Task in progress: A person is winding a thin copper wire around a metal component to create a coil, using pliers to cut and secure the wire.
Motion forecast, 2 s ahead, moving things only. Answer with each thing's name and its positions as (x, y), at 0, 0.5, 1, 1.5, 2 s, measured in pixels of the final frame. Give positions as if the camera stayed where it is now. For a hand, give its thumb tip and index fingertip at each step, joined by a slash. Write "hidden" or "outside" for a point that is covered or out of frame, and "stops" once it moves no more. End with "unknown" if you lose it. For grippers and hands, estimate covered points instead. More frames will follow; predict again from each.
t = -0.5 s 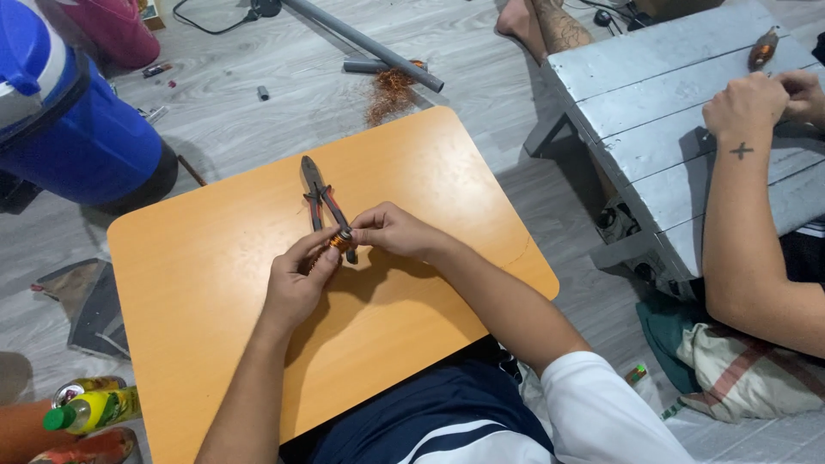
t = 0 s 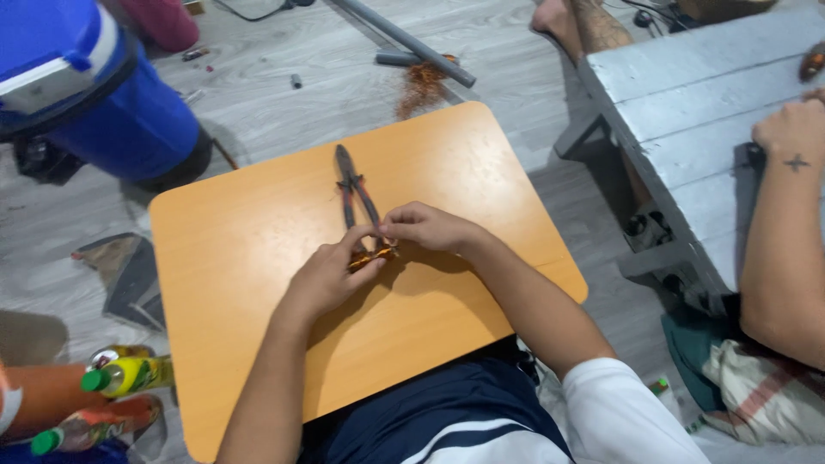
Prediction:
copper wire coil on metal core: (370, 256) (387, 226) (403, 268) (387, 241) (399, 268)
left hand: (384, 266)/(381, 239) (401, 227)/(398, 210) (413, 278)/(408, 261) (401, 245)/(402, 230) (416, 273)/(421, 262)
right hand: (380, 235)/(384, 247) (420, 237)/(420, 249) (419, 244)/(428, 254) (417, 254)/(420, 272) (421, 248)/(426, 266)

